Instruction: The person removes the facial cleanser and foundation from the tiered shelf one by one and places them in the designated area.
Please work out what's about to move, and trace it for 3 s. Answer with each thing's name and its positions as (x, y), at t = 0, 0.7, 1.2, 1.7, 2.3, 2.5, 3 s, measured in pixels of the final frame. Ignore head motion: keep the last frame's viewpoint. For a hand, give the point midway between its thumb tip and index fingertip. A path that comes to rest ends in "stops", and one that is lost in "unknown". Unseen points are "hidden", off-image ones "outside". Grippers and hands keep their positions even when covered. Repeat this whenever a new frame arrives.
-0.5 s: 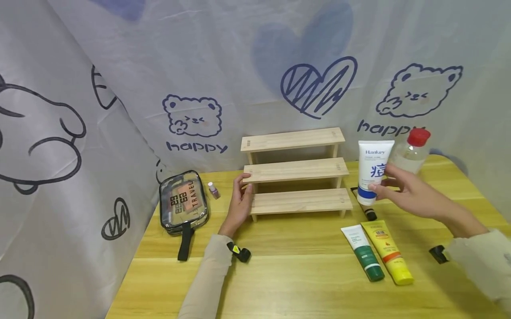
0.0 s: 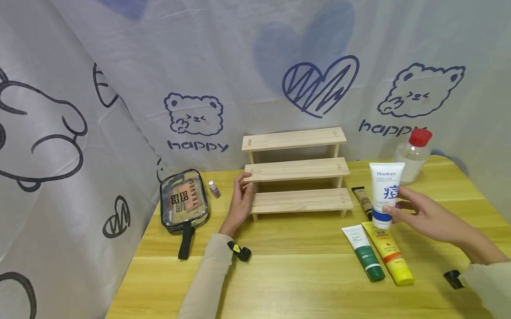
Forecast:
white and blue facial cleanser tube: (386, 193) (402, 222) (413, 239) (411, 246) (409, 249) stops
right hand: (373, 196) (391, 218) (402, 233) (403, 243) (400, 247) (400, 249) (404, 234)

